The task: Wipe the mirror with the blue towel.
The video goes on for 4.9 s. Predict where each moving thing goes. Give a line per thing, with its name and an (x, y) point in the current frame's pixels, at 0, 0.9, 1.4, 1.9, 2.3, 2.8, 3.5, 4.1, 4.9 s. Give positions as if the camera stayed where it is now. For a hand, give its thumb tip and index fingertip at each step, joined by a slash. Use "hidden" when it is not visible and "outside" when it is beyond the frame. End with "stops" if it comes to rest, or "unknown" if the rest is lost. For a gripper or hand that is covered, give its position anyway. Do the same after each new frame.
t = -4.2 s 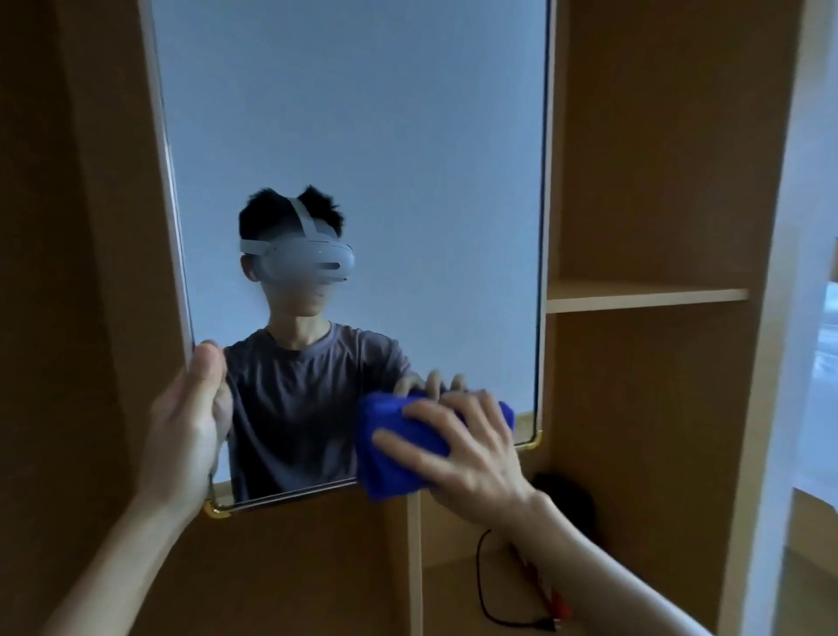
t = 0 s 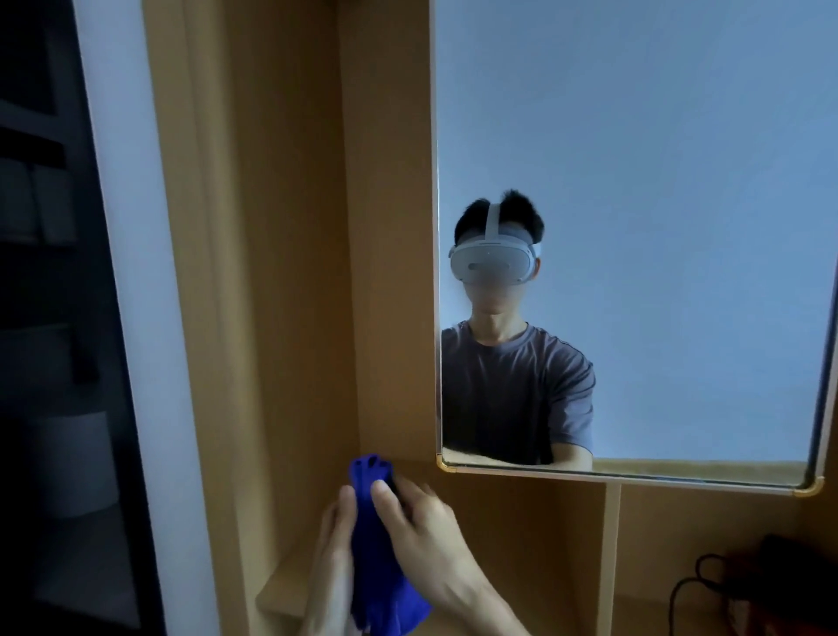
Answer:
blue towel: (380, 551) (428, 390) (423, 316) (418, 270) (415, 53) outside outside outside outside
framed rectangular mirror: (631, 236) (634, 197) (635, 177) (635, 156) outside outside outside outside hidden

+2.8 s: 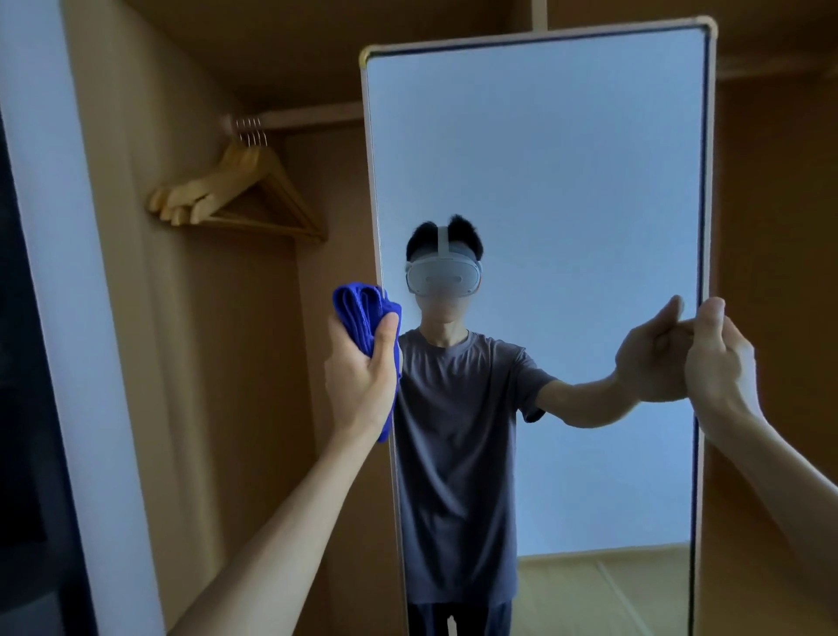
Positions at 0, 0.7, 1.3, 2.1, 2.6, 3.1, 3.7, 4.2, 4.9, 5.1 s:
blue towel: (367, 330) (386, 464) (365, 270) (350, 40) outside outside (453, 62) (478, 72) (629, 71) (592, 74)
framed rectangular mirror: (542, 367) (560, 333) (571, 306) (620, 133) (620, 133) (620, 133) (547, 198) (546, 208) (545, 235) (540, 248)
left hand: (387, 313)/(363, 318) (405, 459)/(384, 447) (385, 252)/(369, 252) (378, 5)/outside outside outside (355, 64)/(389, 78) (352, 61)/(396, 86) (340, 51)/(357, 90) (336, 60)/(352, 100)
right hand: (717, 297)/(674, 323) (709, 280)/(680, 295) (704, 292)/(677, 307) (727, 205)/(731, 194) outside outside outside/(374, 30) outside/(408, 35) outside/(619, 3) outside/(565, 4)

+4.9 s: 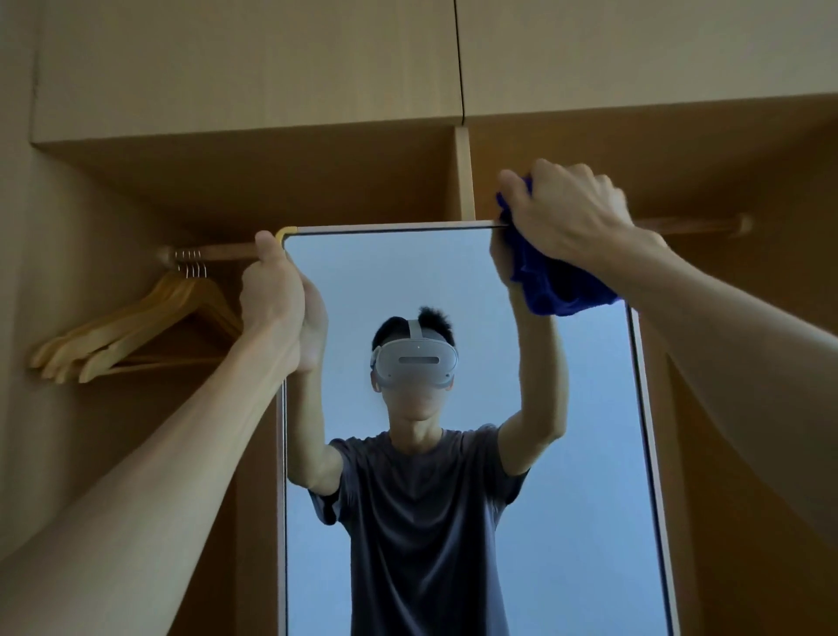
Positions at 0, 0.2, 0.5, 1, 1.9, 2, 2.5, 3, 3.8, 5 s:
blue towel: (553, 262) (516, 265) (605, 259) (625, 422) (620, 470) (622, 496) (607, 413) (641, 581) outside hidden
framed rectangular mirror: (469, 459) (466, 469) (463, 480) (458, 499) (463, 521) (466, 531) (457, 536) (456, 542) (454, 588) hidden
right hand: (510, 171)/(537, 204) (445, 189)/(486, 202) (574, 170)/(603, 192) (636, 318)/(645, 372) (618, 391)/(626, 402) (622, 417)/(631, 426) (603, 332)/(615, 346) (635, 489)/(637, 509) outside unknown

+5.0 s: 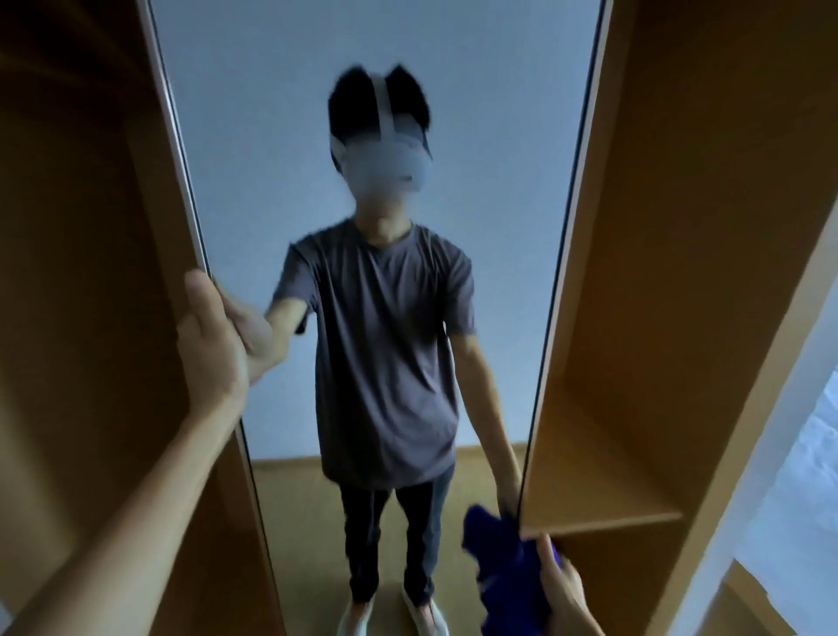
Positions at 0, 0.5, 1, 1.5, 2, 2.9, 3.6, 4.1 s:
blue towel: hidden (588, 282) outside outside outside (513, 46) (417, 93) (421, 150)
framed rectangular mirror: hidden (388, 231) (384, 179) (386, 170) (380, 181) (376, 189) (372, 204) (382, 218)

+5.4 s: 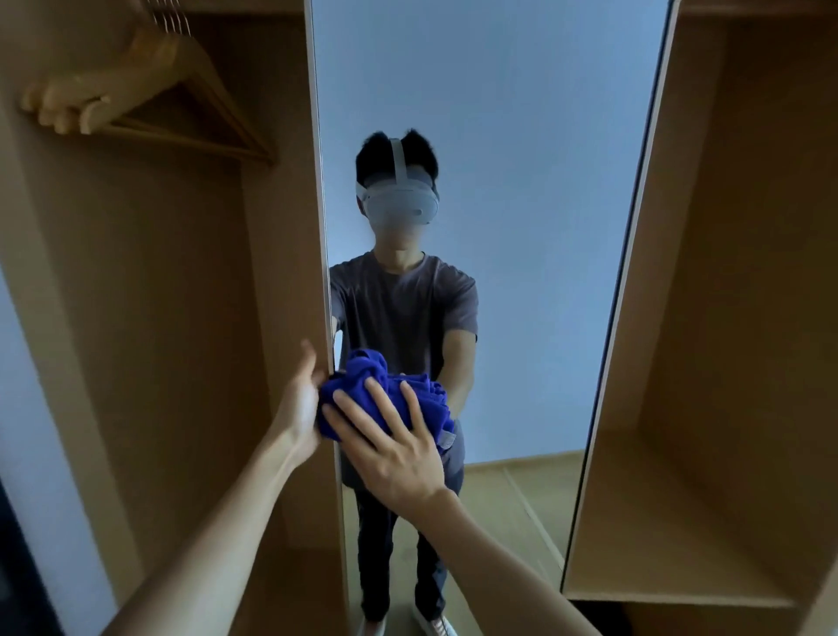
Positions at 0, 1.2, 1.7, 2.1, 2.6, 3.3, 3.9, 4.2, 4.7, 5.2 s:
blue towel: (382, 401) (403, 491) (570, 484) (398, 530) (549, 560) (417, 616) (508, 629) outside outside outside
framed rectangular mirror: (474, 308) (460, 367) (465, 439) (459, 489) (461, 549) (457, 573) (458, 545) (457, 549) (451, 564) (451, 551)
left hand: (314, 337)/(356, 368) (324, 440)/(371, 444) (337, 456)/(372, 460) (320, 509)/(374, 498) (345, 553)/(365, 560) (353, 587)/(374, 599) (348, 595)/(348, 552) (346, 598)/(364, 568) (341, 593)/(358, 609) (343, 598)/(363, 572)
right hand: (354, 433)/(332, 401) (377, 523)/(353, 501) (556, 472)/(575, 444) (364, 552)/(354, 521) (528, 550)/(543, 524) outside/(384, 612) (481, 613)/(503, 594) outside outside outside/(583, 623)

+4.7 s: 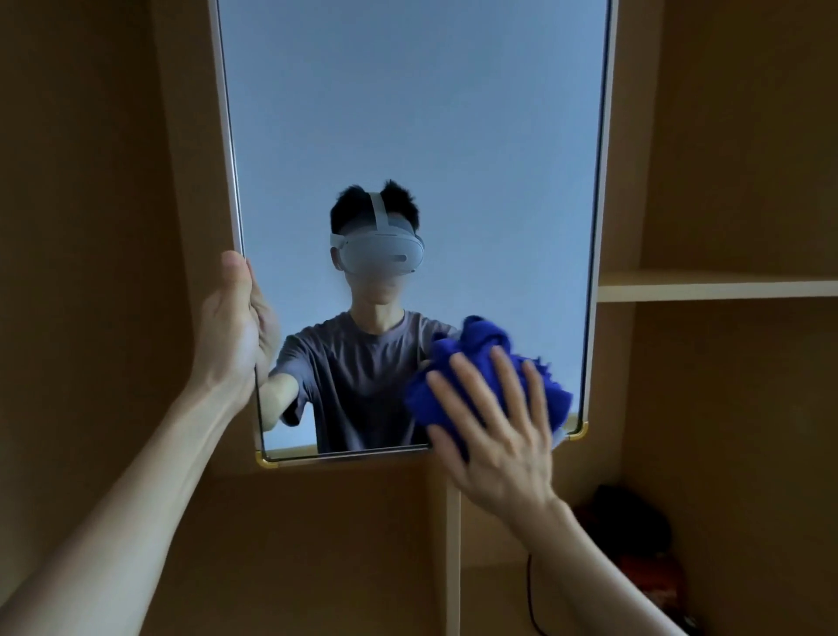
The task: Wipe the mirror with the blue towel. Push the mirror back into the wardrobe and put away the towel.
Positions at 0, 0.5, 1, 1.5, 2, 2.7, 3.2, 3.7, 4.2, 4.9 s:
blue towel: (487, 389) (604, 365) (627, 61) outside outside outside outside outside outside outside
framed rectangular mirror: (416, 216) (417, 215) (415, 25) outside outside outside outside outside outside outside
left hand: (230, 254)/(263, 289) (233, 258)/(275, 256) outside/(258, 7) outside outside outside outside outside outside outside
right hand: (434, 416)/(442, 368) (611, 341)/(630, 310) outside outside outside outside outside outside outside outside

